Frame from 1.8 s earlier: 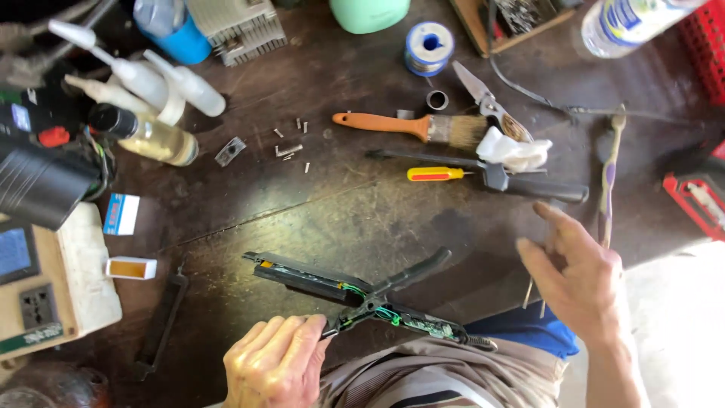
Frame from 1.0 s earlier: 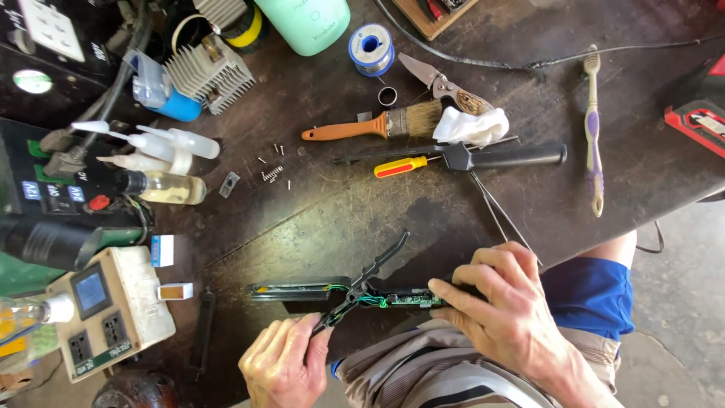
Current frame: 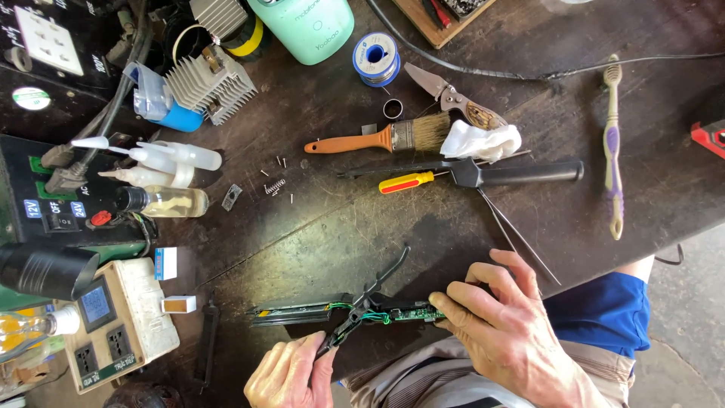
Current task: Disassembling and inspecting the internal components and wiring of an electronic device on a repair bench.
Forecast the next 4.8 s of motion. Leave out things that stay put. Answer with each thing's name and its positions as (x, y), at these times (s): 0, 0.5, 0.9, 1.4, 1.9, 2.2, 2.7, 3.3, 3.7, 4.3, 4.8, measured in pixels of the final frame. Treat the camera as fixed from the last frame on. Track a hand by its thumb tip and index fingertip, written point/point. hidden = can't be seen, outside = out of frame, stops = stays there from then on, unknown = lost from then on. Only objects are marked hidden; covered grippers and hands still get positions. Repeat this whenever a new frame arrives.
left hand: (335, 342)/(322, 335) (329, 343)/(317, 332) (326, 348)/(315, 338) (319, 351)/(313, 337) (322, 348)/(313, 336) (309, 356)/(312, 332) (316, 339)/(318, 341) (307, 331)/(313, 326) (303, 330)/(311, 322) (299, 335)/(314, 322) (302, 326)/(311, 328)
right hand: (436, 313)/(434, 297) (439, 305)/(431, 288) (431, 298)/(417, 278) (382, 312)/(378, 309) (397, 317)/(376, 316) (391, 314)/(381, 318) (377, 309)/(385, 322) (382, 316)/(375, 312) (384, 318)/(379, 315) (381, 312)/(376, 315) (383, 313)/(374, 312)

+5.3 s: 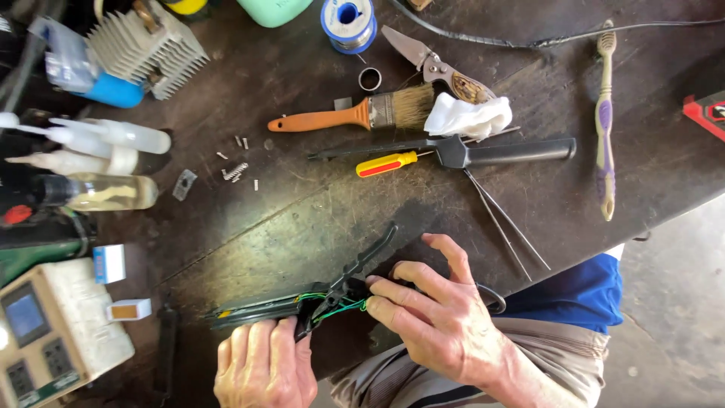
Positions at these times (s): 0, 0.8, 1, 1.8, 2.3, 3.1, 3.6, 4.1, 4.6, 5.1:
left hand: (308, 329)/(291, 321) (299, 324)/(293, 307) (295, 326)/(293, 311) (291, 326)/(290, 313) (287, 322)/(293, 308) (288, 318)/(291, 308) (296, 322)/(295, 310) (304, 323)/(297, 315) (311, 330)/(297, 327) (314, 339)/(294, 333)
right hand: (384, 299)/(371, 302) (372, 306)/(358, 298) (351, 304)/(354, 296) (353, 307)/(354, 298) (348, 303)/(346, 307) (357, 298)/(342, 313) (361, 305)/(346, 311) (363, 297)/(377, 270) (389, 302)/(403, 287) (392, 302)/(404, 276)

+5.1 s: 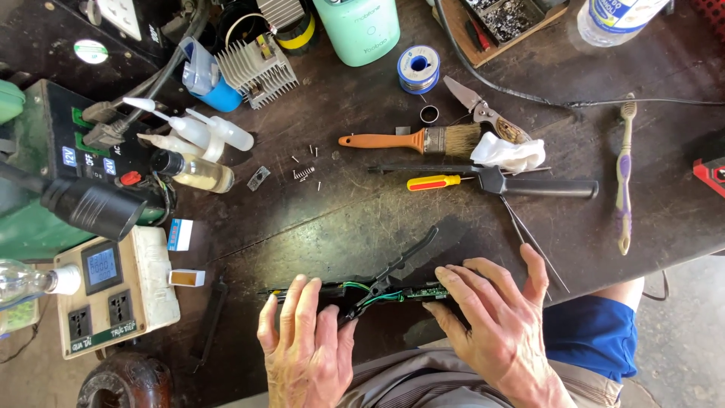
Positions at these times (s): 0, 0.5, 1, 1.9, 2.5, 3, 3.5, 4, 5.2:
metal tweezers: (530, 241) (530, 241) (530, 241) (579, 242) (464, 354) (474, 344) (451, 343) (418, 335) (428, 327)
left hand: (354, 318)/(334, 313) (337, 370)/(297, 303) (350, 344)/(319, 308) (374, 314)/(346, 278) (303, 300)/(308, 283) (322, 281)/(321, 274) (319, 282)/(320, 274) (317, 279)/(320, 274) (314, 275)/(317, 276)
right hand: (426, 294)/(442, 270) (483, 316)/(513, 275) (520, 232)/(545, 199) (556, 261)/(584, 194) (455, 368)/(450, 354) (451, 341)/(454, 341) (435, 349)/(431, 329) (420, 368)/(428, 341) (401, 319)/(409, 316)

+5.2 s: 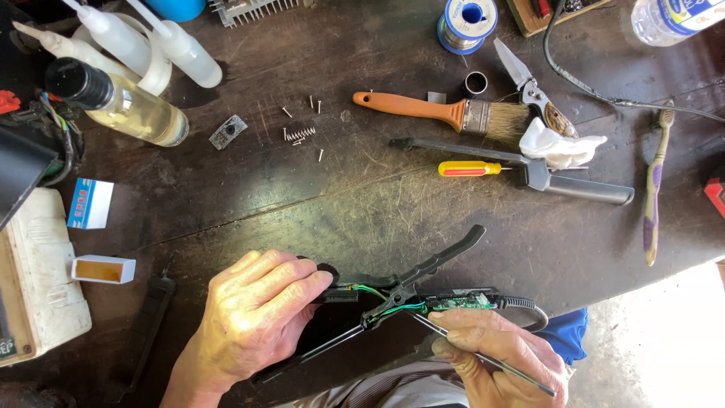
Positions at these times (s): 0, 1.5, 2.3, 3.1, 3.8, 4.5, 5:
opened black hair straightener: (399, 297) (404, 299) (406, 300) (408, 301) (399, 307) (399, 296) (413, 289)
metal tweezers: (481, 354) (479, 367) (458, 354) (506, 385) (505, 314) (504, 250) (470, 277)
left hand: (317, 278)/(325, 281) (317, 282)/(329, 280) (323, 284)/(331, 281) (319, 286)/(331, 285) (330, 288)/(333, 284) (339, 288)/(340, 279) (337, 283)/(340, 275)
right hand: (438, 339)/(450, 336) (449, 361)/(461, 356) (459, 370)/(457, 366) (471, 367)/(474, 360) (482, 239)/(440, 242) (479, 238)/(471, 220) (462, 292)/(446, 295)

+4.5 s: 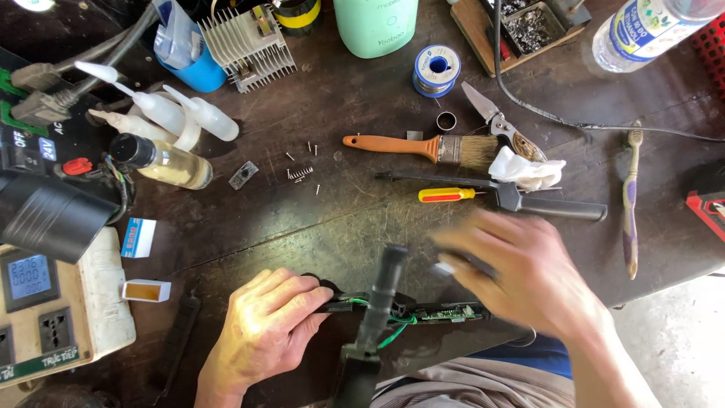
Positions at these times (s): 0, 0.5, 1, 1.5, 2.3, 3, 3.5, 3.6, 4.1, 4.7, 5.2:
opened black hair straightener: (379, 309) (387, 302) (380, 281) (381, 289) (385, 288) (376, 293) (392, 295) (393, 294) (400, 292) stops
metal tweezers: (464, 266) (438, 291) (414, 315) (425, 323) (432, 318) (427, 318) (430, 319) (430, 320) (431, 317) (426, 325) (431, 326)
left hand: (327, 303)/(327, 295) (324, 299)/(327, 292) (321, 273)/(326, 264) (323, 284)/(319, 283) outside (391, 402)/(352, 354) (341, 386)/(350, 321) (342, 369)/(352, 322) (368, 344)/(369, 310) (358, 342)/(383, 318) (358, 342)/(382, 317)
right hand: (443, 257)/(435, 242) (427, 304)/(416, 308) (418, 291)/(410, 292) (423, 296)/(415, 302) (411, 285)/(417, 292) (416, 292)/(415, 296) (406, 310)/(420, 298) (409, 306)/(421, 298) (417, 293)/(421, 295) (437, 288)/(417, 299) (434, 292)/(417, 297)

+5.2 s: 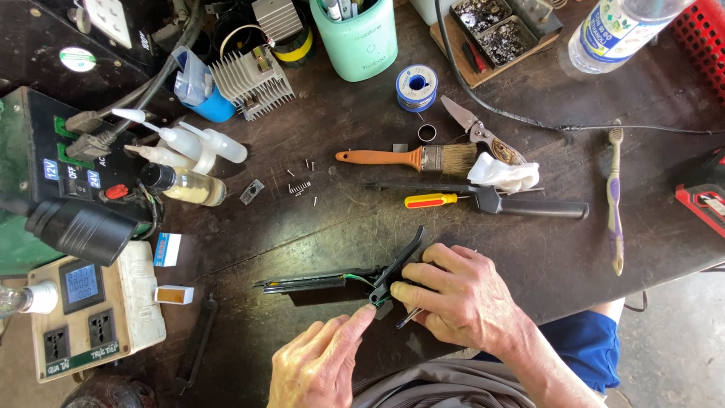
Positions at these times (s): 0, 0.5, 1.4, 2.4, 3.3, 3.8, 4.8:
opened black hair straightener: (382, 283) (378, 284) (373, 293) (371, 296) (376, 287) stops
narrow black plastic cover strip: (196, 343) (196, 343) (196, 343) (200, 352) (327, 342) stops
left hand: (349, 331)/(368, 308) (351, 332)/(343, 307) (338, 348)/(311, 371) (186, 361)/(185, 341) (308, 362)/(314, 339) (310, 362)/(313, 341) (317, 356)/(317, 339)
right hand: (416, 285)/(399, 289) (406, 293)/(395, 288) (398, 292)/(391, 295) (413, 285)/(392, 297) (417, 279)/(398, 289) (408, 285)/(400, 286) (407, 284)/(401, 285)

